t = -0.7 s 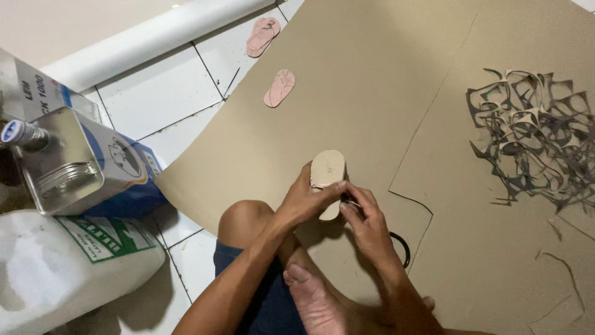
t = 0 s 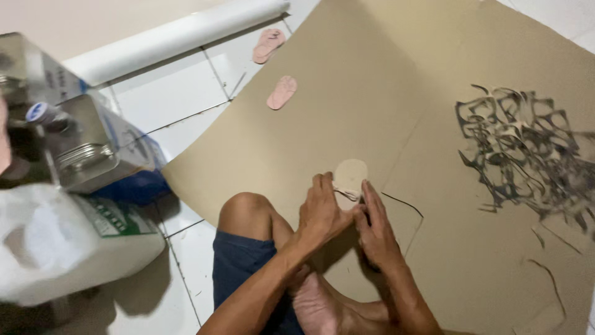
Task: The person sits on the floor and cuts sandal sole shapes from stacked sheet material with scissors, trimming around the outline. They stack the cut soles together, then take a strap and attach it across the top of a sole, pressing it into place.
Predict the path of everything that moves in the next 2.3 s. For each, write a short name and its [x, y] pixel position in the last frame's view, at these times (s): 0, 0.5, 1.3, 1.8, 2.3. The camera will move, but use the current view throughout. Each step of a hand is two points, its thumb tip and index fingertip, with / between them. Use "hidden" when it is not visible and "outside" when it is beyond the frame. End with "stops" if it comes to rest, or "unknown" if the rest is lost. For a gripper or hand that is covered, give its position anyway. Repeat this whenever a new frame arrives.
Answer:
tied stack of tan sandal soles: [350, 185] [236, 275] outside hidden hidden
left hand: [361, 204]/[330, 168] [275, 286]/[222, 238] outside [265, 313]/[259, 280] [350, 238]/[350, 225]
right hand: [357, 210]/[365, 183] [310, 324]/[295, 241] [285, 227]/[273, 210] [360, 251]/[365, 228] [367, 258]/[378, 245]

